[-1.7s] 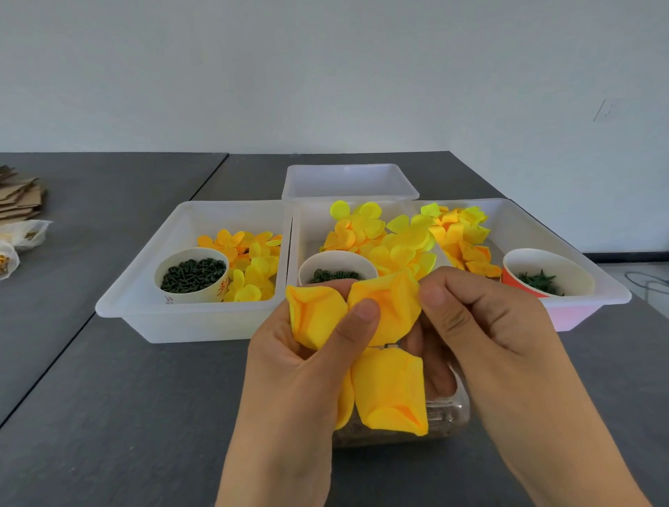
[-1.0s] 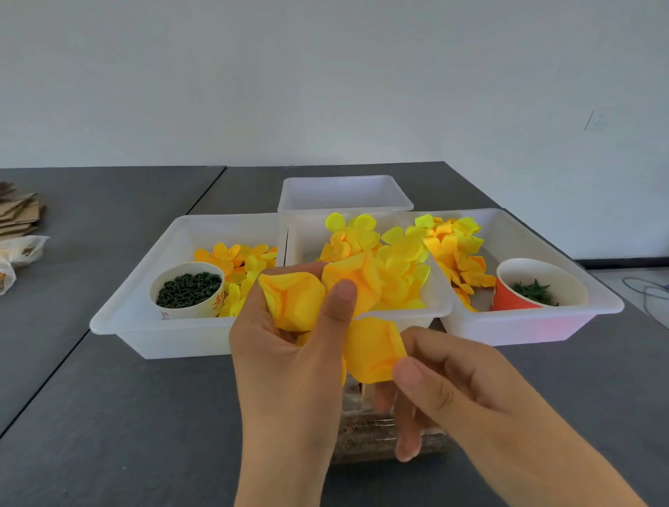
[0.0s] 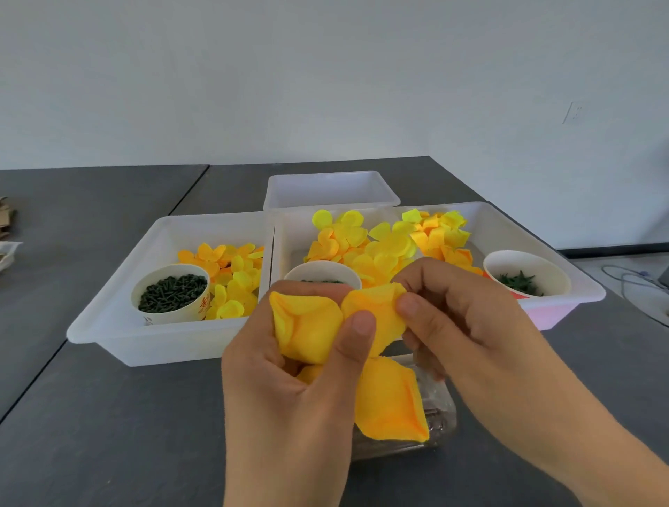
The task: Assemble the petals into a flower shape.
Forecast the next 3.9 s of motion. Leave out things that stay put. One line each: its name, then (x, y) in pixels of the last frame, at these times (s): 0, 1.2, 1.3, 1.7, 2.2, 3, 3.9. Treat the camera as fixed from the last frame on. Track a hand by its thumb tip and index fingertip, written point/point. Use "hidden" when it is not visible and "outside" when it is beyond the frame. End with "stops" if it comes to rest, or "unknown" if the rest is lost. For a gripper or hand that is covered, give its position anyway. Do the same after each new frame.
stack of yellow-orange fabric petals: (353, 355) (359, 353) (360, 352) (357, 348) (373, 317) (381, 308) (492, 294)
yellow four-lobed fabric petal: hidden hidden hidden hidden hidden (403, 272) (303, 280)
left hand: (393, 312)/(358, 287) (391, 321)/(384, 300) (395, 321)/(385, 297) (386, 295)/(389, 278) (416, 342)/(405, 294) (377, 285)/(378, 289) (283, 272)/(302, 260)
right hand: (392, 303)/(394, 329) (400, 333)/(414, 361) (400, 331)/(420, 363) (393, 322)/(408, 360) (396, 280)/(418, 345) (387, 284)/(377, 301) (504, 297)/(472, 301)

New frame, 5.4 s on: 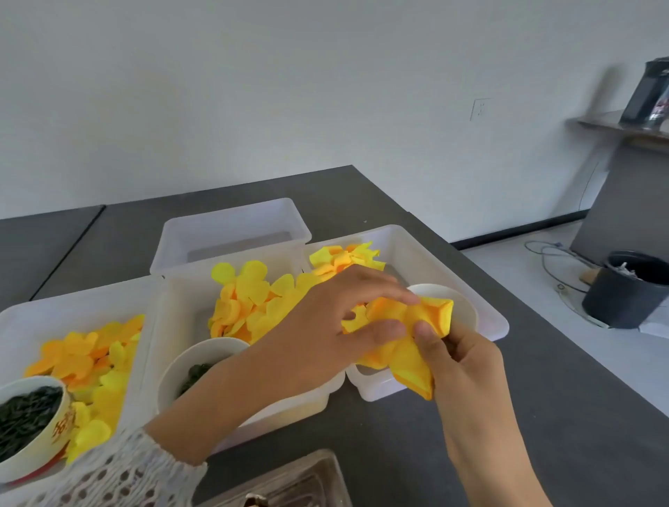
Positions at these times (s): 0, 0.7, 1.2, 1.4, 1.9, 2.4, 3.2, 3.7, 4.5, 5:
stack of yellow-orange fabric petals: (402, 332) (358, 328) (356, 333) (361, 332) (407, 348) (410, 337) (391, 341) (372, 330) (378, 347) (371, 328)
yellow four-lobed fabric petal: hidden hidden (345, 307) (339, 303) (308, 262) hidden hidden hidden hidden hidden
left hand: (407, 320)/(419, 295) (362, 300)/(364, 305) (357, 305)/(332, 322) (350, 293)/(323, 321) (296, 240)/(299, 255) (397, 296)/(418, 275) (398, 357)/(418, 318) (379, 338)/(391, 329) (380, 326)/(393, 323) (383, 322)/(387, 315)
right hand: (418, 319)/(402, 325) (369, 287)/(346, 300) (349, 328)/(362, 309) (353, 332)/(365, 310) (410, 351)/(412, 336) (406, 359)/(400, 348) (399, 330)/(388, 358) (381, 362)/(367, 359) (386, 338)/(385, 376) (395, 311)/(384, 358)

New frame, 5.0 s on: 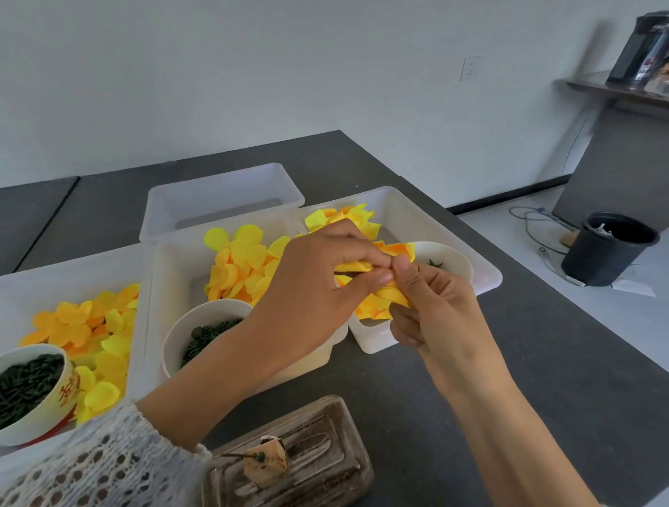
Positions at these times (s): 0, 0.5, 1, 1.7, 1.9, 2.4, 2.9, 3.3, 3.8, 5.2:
stack of yellow-orange fabric petals: (378, 274) (367, 261) (372, 266) (388, 281) (423, 303) (457, 318) (453, 326) (430, 319) (385, 313) (383, 266)
yellow four-lobed fabric petal: hidden hidden hidden (349, 234) (338, 208) (378, 245) (375, 267) (385, 285) hidden hidden
left hand: (390, 267)/(394, 261) (369, 253)/(370, 258) (370, 238)/(378, 248) (341, 217)/(345, 230) (341, 207)/(341, 222) (376, 216)/(350, 235) (377, 243)/(376, 232) (408, 246)/(408, 220) (390, 305)/(410, 265) (398, 281)/(401, 256)
right hand: (402, 255)/(391, 303) (373, 269)/(367, 293) (371, 272)/(357, 279) (385, 284)/(376, 299) (425, 312)/(418, 329) (455, 327)/(449, 347) (452, 332)/(443, 349) (436, 321)/(414, 319) (395, 343)/(388, 352) (442, 244)/(388, 296)

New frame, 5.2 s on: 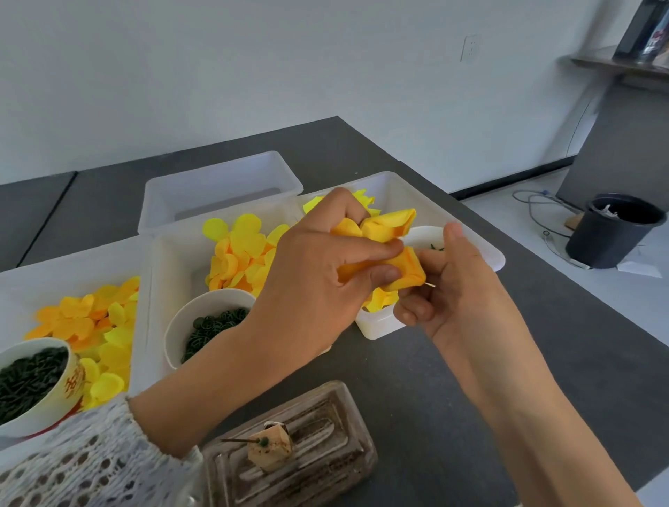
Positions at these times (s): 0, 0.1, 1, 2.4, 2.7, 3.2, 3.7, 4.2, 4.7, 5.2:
stack of yellow-orange fabric petals: (382, 249) (378, 243) (372, 208) (378, 250) (382, 255) (378, 258) (377, 269) (382, 269) (378, 282) (360, 279)
left hand: (398, 264)/(400, 239) (392, 249)/(394, 229) (385, 207)/(379, 217) (369, 251)/(397, 241) (374, 259)/(394, 254) (376, 261)/(392, 252) (384, 263)/(399, 255) (411, 287)/(405, 268) (403, 293)/(398, 276) (370, 257)/(367, 256)
right hand: (442, 224)/(388, 280) (440, 217)/(388, 263) (403, 234)/(374, 257) (401, 267)/(397, 265) (398, 273)/(390, 281) (389, 269)/(394, 294) (391, 266)/(388, 291) (396, 266)/(401, 302) (396, 270)/(397, 306) (393, 285)/(384, 301)

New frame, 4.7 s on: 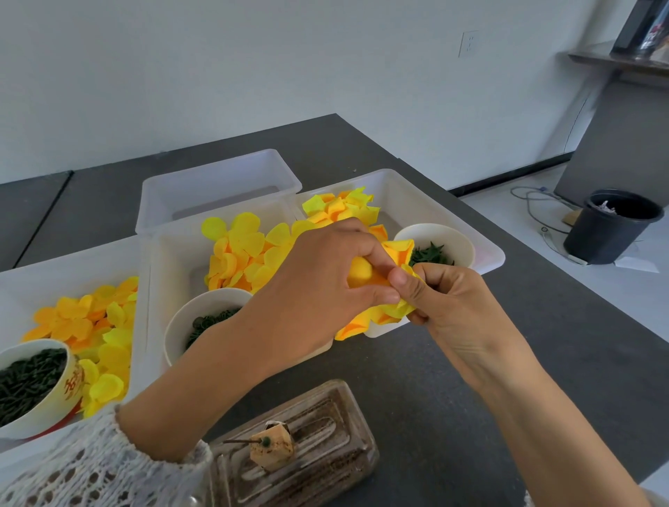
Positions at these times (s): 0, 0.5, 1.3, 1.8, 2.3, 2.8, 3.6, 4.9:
stack of yellow-orange fabric petals: (378, 280) (360, 277) (470, 284) (466, 302) (439, 311) (405, 314) (419, 320) (471, 294)
yellow four-lobed fabric petal: hidden (365, 250) (343, 220) hidden hidden hidden hidden hidden
yellow four-lobed fabric petal: hidden hidden hidden hidden hidden (416, 313) (427, 296) (376, 270)
left hand: (404, 291)/(399, 274) (371, 255)/(367, 254) (328, 213)/(345, 214) (346, 211)/(348, 220) (399, 240)/(415, 244) (425, 336)/(419, 301) (429, 292)/(423, 287) (386, 216)/(376, 197)
right hand: (397, 268)/(398, 304) (394, 283)/(385, 299) (499, 289)/(490, 308) (500, 308)/(487, 329) (469, 313)/(453, 339) (436, 296)/(409, 325) (452, 296)/(431, 327) (500, 300)/(491, 301)

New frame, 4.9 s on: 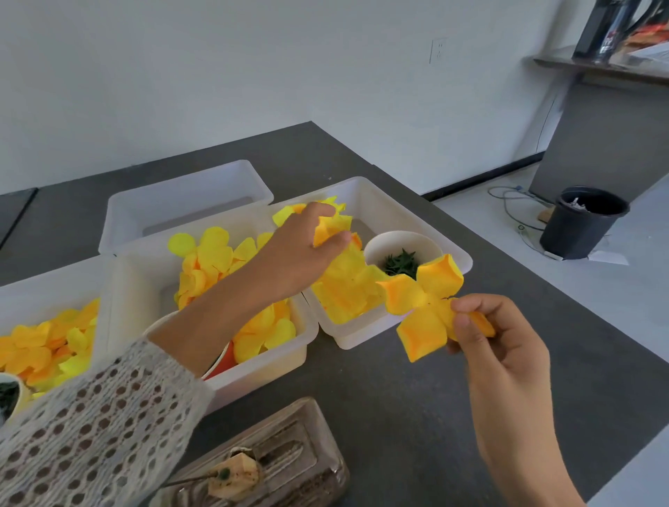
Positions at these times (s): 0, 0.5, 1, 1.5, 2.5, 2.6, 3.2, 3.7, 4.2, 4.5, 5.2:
stack of yellow-orange fabric petals: (432, 305) (348, 297) (327, 309) (306, 308) (290, 277) (288, 280) (283, 279) (293, 337) (293, 334) (298, 332) (321, 327)
left hand: (349, 228)/(341, 209) (351, 290)/(356, 249) (332, 309)/(347, 305) (336, 328)/(339, 294) (320, 265)/(314, 269) (317, 267)/(321, 269) (310, 285)/(307, 269) (349, 323)/(310, 289) (339, 333)/(310, 287) (339, 326)/(329, 303) (371, 326)/(335, 300)
right hand: (460, 310)/(450, 312) (358, 336)/(350, 340) (340, 326)/(352, 349) (327, 304)/(342, 340) (314, 301)/(305, 318) (312, 298)/(311, 324) (333, 299)/(313, 325) (345, 284)/(288, 296) (334, 324)/(300, 323) (337, 324)/(309, 321) (339, 307)/(313, 303)

